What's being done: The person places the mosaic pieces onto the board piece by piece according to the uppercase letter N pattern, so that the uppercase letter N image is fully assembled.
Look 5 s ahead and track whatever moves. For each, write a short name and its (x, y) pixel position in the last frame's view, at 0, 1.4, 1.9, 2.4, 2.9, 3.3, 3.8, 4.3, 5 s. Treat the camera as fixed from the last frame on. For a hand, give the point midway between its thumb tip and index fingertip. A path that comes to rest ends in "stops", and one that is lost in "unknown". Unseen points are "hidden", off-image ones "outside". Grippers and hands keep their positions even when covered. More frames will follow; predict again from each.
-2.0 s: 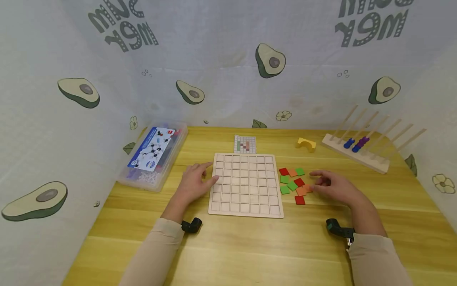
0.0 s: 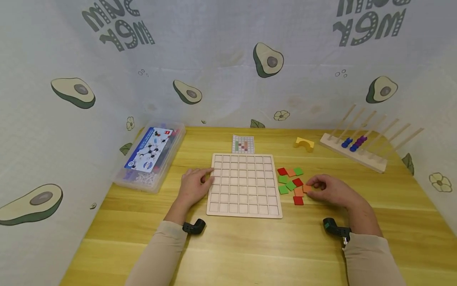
orange square tile: (308, 188) (267, 176) (255, 174) stops
right hand: (315, 191) (276, 178) (263, 176) (261, 176) (260, 175) (261, 175) (279, 170) (298, 169) (302, 173)

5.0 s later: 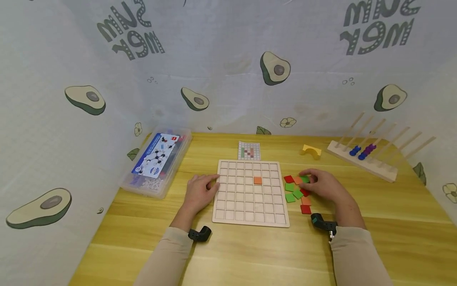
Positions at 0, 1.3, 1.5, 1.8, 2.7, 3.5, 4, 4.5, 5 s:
orange square tile: (298, 180) (298, 181) (298, 181) (292, 179) (271, 183) (258, 191) stops
right hand: (308, 181) (308, 183) (307, 183) (302, 181) (281, 186) (267, 194) (268, 193) (268, 191) (279, 187)

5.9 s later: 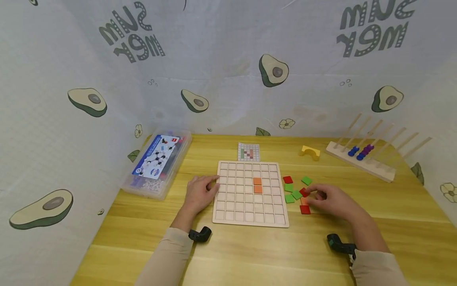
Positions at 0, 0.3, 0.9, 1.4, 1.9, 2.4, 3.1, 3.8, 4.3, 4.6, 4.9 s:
orange square tile: (304, 201) (304, 201) (305, 201) (305, 201) (306, 201) (292, 198) (266, 199) (259, 198) stops
right hand: (314, 199) (319, 204) (317, 205) (317, 204) (316, 204) (304, 202) (278, 203) (269, 200) (270, 199) (278, 192) (291, 185)

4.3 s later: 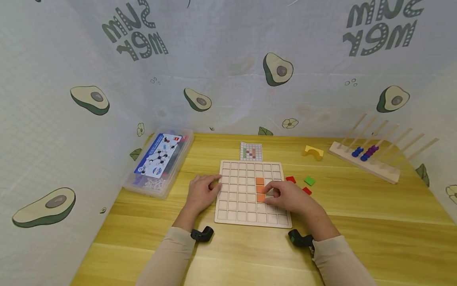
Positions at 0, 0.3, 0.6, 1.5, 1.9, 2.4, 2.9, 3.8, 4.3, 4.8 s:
red square tile: (291, 180) (291, 180) (291, 180) (291, 180) (291, 180) (290, 181) (291, 181) (291, 182) (283, 190) (273, 200)
right hand: (273, 199) (281, 193) (294, 186) (305, 181) (303, 182) (302, 182) (301, 182) (302, 185) (294, 194) (284, 205)

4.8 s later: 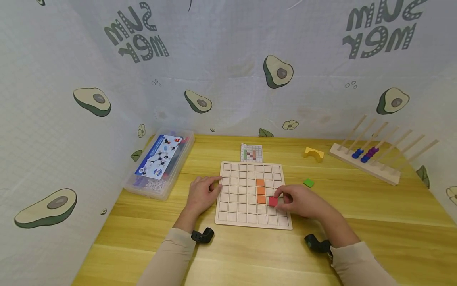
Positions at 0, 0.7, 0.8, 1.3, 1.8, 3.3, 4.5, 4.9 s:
red square tile: (273, 202) (263, 209) stops
right hand: (284, 206) (275, 213) (274, 213) (273, 213) (296, 202) (314, 195) (318, 197) (310, 197)

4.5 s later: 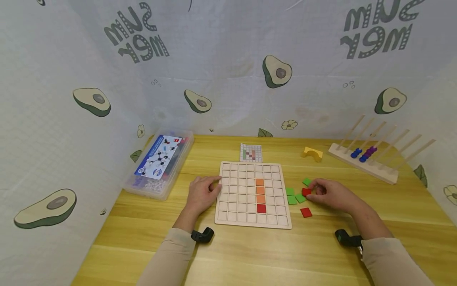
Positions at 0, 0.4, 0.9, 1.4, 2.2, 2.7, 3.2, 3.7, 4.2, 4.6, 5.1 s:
red square tile: (306, 191) (299, 192) (282, 194) (264, 195) (253, 198) stops
right hand: (317, 196) (309, 196) (293, 199) (275, 200) (263, 202) (261, 201) (262, 201) (276, 199) (301, 202) (312, 211) (316, 215)

